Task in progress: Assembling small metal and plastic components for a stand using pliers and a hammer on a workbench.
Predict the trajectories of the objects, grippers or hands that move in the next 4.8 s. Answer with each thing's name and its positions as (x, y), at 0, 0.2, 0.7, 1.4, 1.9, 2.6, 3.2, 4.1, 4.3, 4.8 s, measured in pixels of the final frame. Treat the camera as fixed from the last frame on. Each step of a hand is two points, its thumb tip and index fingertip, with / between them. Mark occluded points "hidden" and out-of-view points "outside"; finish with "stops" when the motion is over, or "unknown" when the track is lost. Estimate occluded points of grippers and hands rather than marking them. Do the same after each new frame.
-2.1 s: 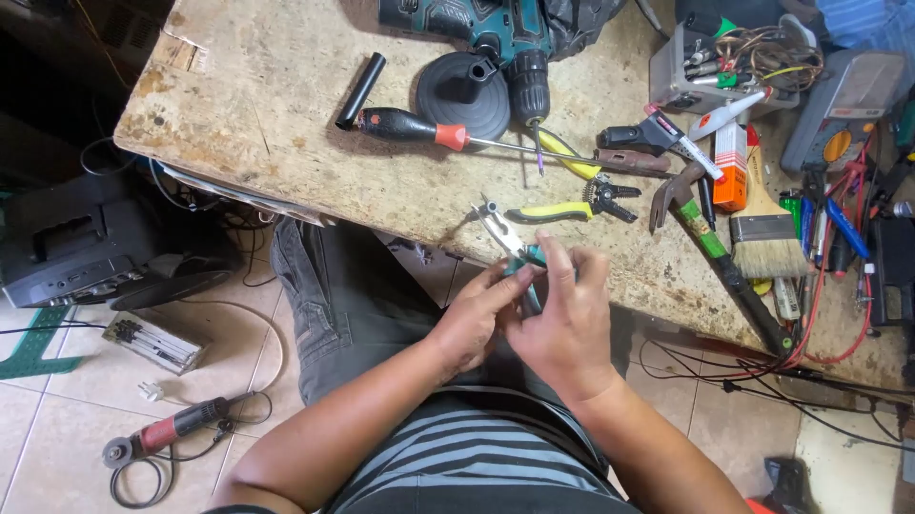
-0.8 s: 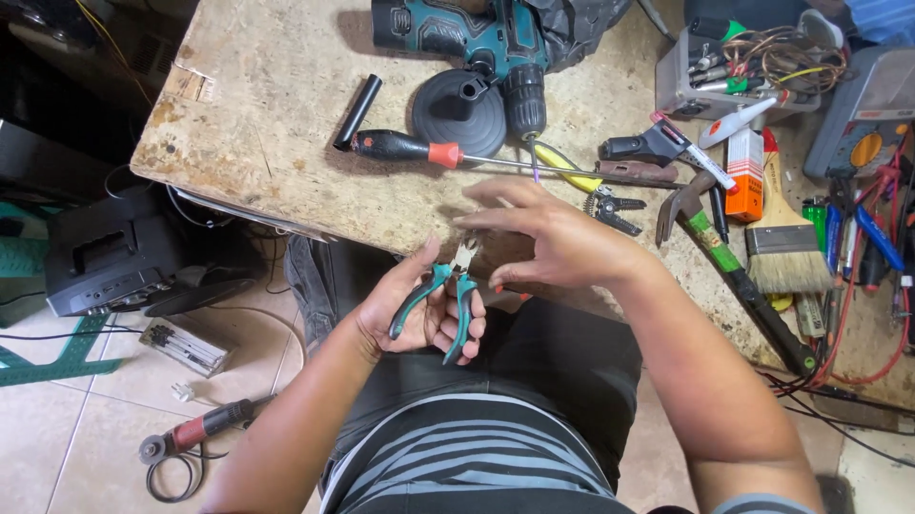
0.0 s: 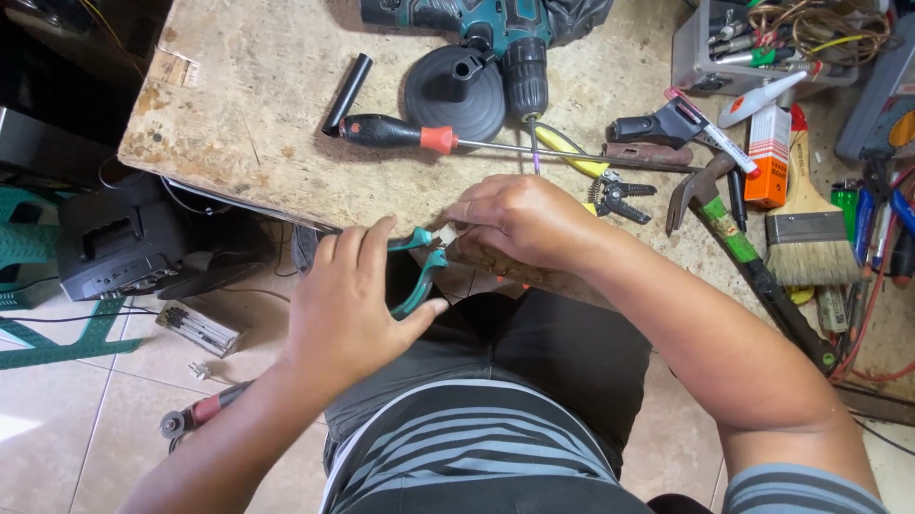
teal-handled needle-nose pliers: (426, 247) (426, 245) (412, 232) (405, 226) (413, 229) (415, 231) (415, 232) (400, 227) (401, 226) (414, 236)
claw hammer with green and black handle: (741, 251) (741, 251) (741, 251) (745, 258) (684, 270) (567, 284) (557, 260) (724, 285) (735, 267) (612, 268)
long screwdriver with black and red handle: (437, 138) (437, 138) (437, 138) (437, 138) (433, 178) stops
left hand: (434, 310)/(390, 218) (424, 285)/(395, 223) (397, 268)/(390, 211) (384, 259)/(385, 210) (399, 263)/(390, 203) (413, 252)/(390, 207) (412, 258)/(394, 205) (401, 255)/(371, 239) (401, 254)/(372, 239) (420, 263)/(395, 205)
right hand: (459, 236)/(445, 213) (455, 241)/(445, 216) (830, 287)/(874, 272) (731, 277)/(756, 249) (675, 286)/(696, 224) (569, 315)/(559, 268) (559, 288)/(549, 238) (717, 297)/(738, 273) (727, 276)/(745, 249) (611, 290)/(623, 241)

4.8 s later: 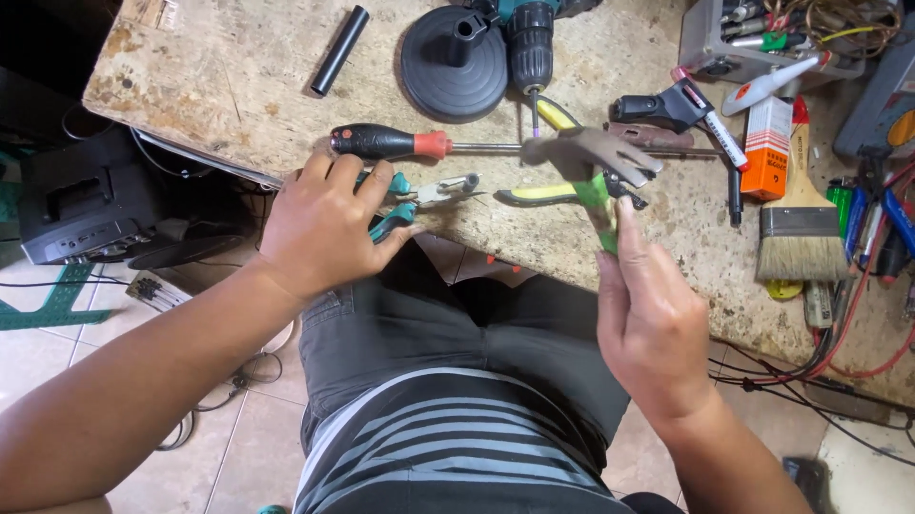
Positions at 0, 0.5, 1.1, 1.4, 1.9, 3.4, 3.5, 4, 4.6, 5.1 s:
teal-handled needle-nose pliers: (405, 200) (409, 196) (399, 177) (418, 187) (463, 223) (635, 239) (640, 244) (660, 273) (632, 293) (610, 303)
claw hammer with green and black handle: (610, 240) (584, 231) (731, 264) stops
short black sleeve: (470, 181) (475, 181) (461, 149) (484, 158) (552, 196) (649, 255) (650, 263) (686, 281) (608, 217) (582, 253)
left hand: (410, 230)/(386, 166) (409, 227)/(386, 162) (415, 211)/(382, 163) (431, 227)/(398, 176) (438, 256)/(447, 200) (649, 254)/(659, 245) (652, 258)/(661, 254) (670, 280)/(678, 281) (609, 242)/(603, 219) (574, 269)/(550, 229)
right hand: (608, 263)/(625, 210) (580, 252)/(590, 200) (720, 273)/(749, 255) (599, 232)/(614, 194) (554, 202)/(551, 185) (640, 272)/(649, 263) (652, 276)/(649, 275) (644, 289)/(632, 259) (619, 317)/(619, 316) (599, 328)/(607, 331)

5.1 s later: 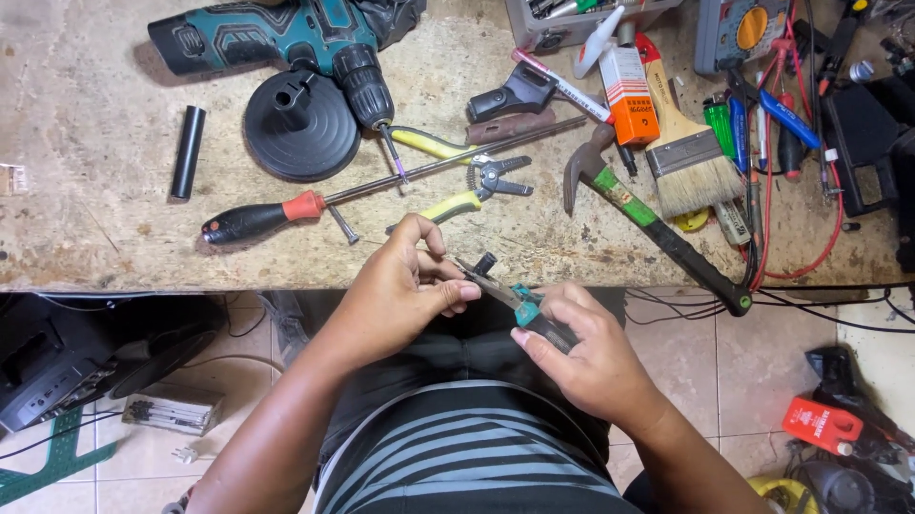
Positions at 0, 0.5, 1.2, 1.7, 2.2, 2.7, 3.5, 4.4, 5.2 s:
teal-handled needle-nose pliers: (523, 304) (427, 306) (304, 238) (392, 282) (427, 321) (434, 315) (437, 313) (436, 314) (440, 328)
yellow-handled wire stripper: (473, 178) (473, 178) (503, 198) (529, 249) (487, 334) (477, 342) (484, 338) stops
short black sleeve: (482, 267) (379, 268) (279, 169) (407, 218) (437, 276) (444, 284) stops
left hand: (472, 288)/(438, 260) (473, 321)/(457, 275) (341, 269)/(339, 250) (416, 319)/(415, 301) (443, 341)/(422, 339) (444, 327)/(437, 321) (450, 320)/(427, 331) (442, 327)/(429, 327) (455, 336)/(456, 320)
right hand: (518, 333)/(531, 331) (454, 378)/(471, 265) (519, 282)/(518, 271) (550, 279)/(534, 271) (494, 379)/(492, 376) (478, 382)/(471, 329) (481, 379)/(458, 368) (477, 384)/(461, 373) (478, 381)/(478, 314)

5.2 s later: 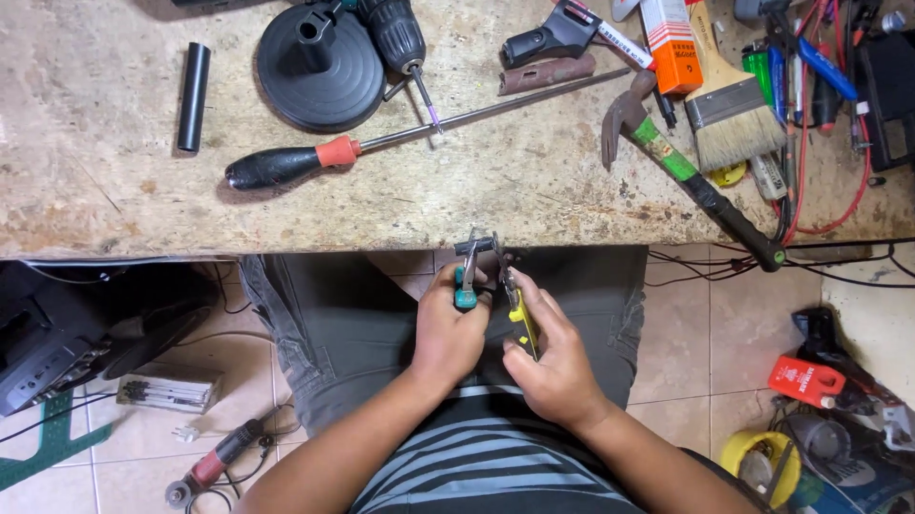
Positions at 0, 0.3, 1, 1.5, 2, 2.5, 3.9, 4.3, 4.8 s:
teal-handled needle-nose pliers: (466, 290) (458, 275) (457, 284) (461, 304) (456, 307) (433, 302) (423, 304) (418, 296) (423, 294)
yellow-handled wire stripper: (516, 304) (505, 302) (501, 286) (521, 277) (563, 302) (570, 319) (568, 311) stops
short black sleeve: (475, 246) (470, 241) (461, 238) (469, 245) (522, 247) (523, 266) stops
left hand: (483, 297)/(483, 281) (470, 279)/(463, 288) (479, 292)/(482, 290) (488, 333)/(499, 324) (458, 322)/(472, 297) (418, 313)/(420, 275) (399, 314)/(413, 272) (387, 310)/(403, 285) (393, 313)/(411, 285)
right hand: (512, 341)/(510, 273) (500, 339)/(504, 269) (500, 316)/(509, 250) (520, 293)/(526, 240) (553, 339)/(551, 264) (565, 356)/(555, 280) stops

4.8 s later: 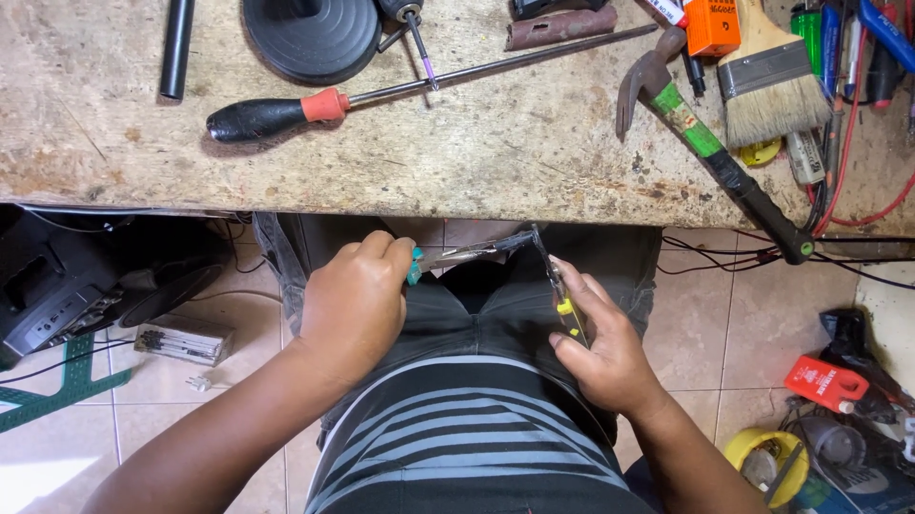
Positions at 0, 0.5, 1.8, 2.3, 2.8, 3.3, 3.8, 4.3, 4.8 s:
teal-handled needle-nose pliers: (416, 264) (424, 262) (435, 266) (442, 265) (439, 249) (446, 239) (456, 249) stops
yellow-handled wire stripper: (560, 294) (559, 294) (580, 298) (559, 299) (552, 273) (556, 264) (551, 266) (555, 265) (550, 272)
short black sleeve: (516, 240) (511, 240) (537, 248) (515, 252) (498, 231) (493, 226) (495, 230) (503, 229) (503, 232)
left hand: (384, 282)/(404, 255) (395, 280)/(410, 251) (411, 286)/(432, 248) (426, 279)/(436, 252) (457, 264)/(439, 246) (481, 241)/(459, 224) (470, 240)/(465, 227) (467, 243)/(458, 216) (459, 247)/(448, 210)
right hand: (554, 336)/(549, 260) (554, 334)/(548, 257) (573, 329)/(573, 256) (553, 331)/(551, 255) (546, 307)/(559, 241) (553, 298)/(568, 240) (550, 306)/(566, 233) (556, 304)/(571, 238) (549, 311)/(566, 246)

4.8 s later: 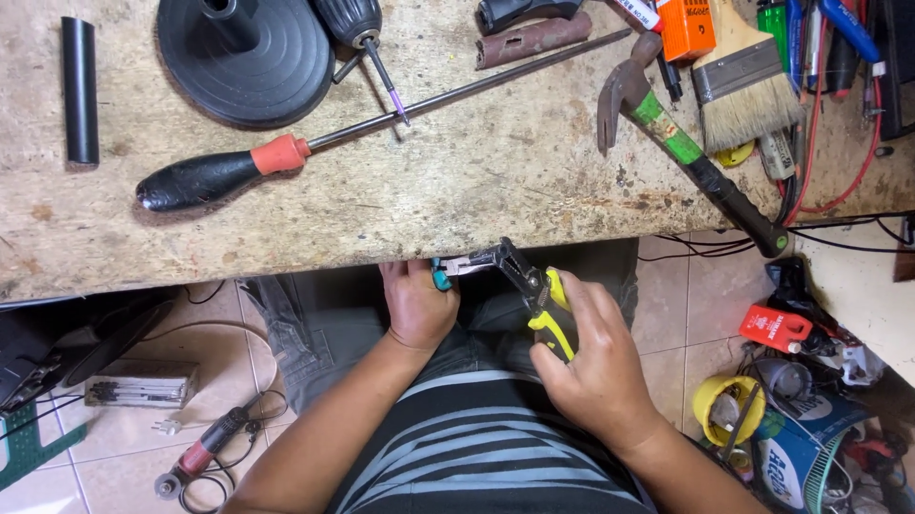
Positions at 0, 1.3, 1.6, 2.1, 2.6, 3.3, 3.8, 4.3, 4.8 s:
teal-handled needle-nose pliers: (442, 271) (441, 271) (438, 273) (436, 272) (435, 271) (462, 293) (452, 391) (444, 281) (437, 268)
yellow-handled wire stripper: (543, 300) (544, 303) (545, 304) (547, 299) (552, 284) (581, 287) (584, 335) (582, 290) (543, 290)
short black sleeve: (486, 256) (484, 257) (483, 258) (481, 257) (482, 254) (525, 260) (527, 346) (502, 243) (478, 247)
left hand: (438, 270)/(422, 233) (440, 264)/(426, 241) (436, 264)/(425, 249) (437, 264)/(424, 244) (438, 270)/(428, 245) (464, 299)/(458, 279) (483, 413)/(451, 424) (452, 286)/(434, 270) (443, 268)/(424, 237)
right hand: (547, 340)/(557, 271) (547, 345)/(561, 275) (550, 347)/(561, 277) (554, 337)/(559, 272) (556, 320)/(559, 255) (578, 311)/(564, 257) (587, 358)/(555, 313) (577, 334)/(585, 259) (541, 329)/(555, 262)

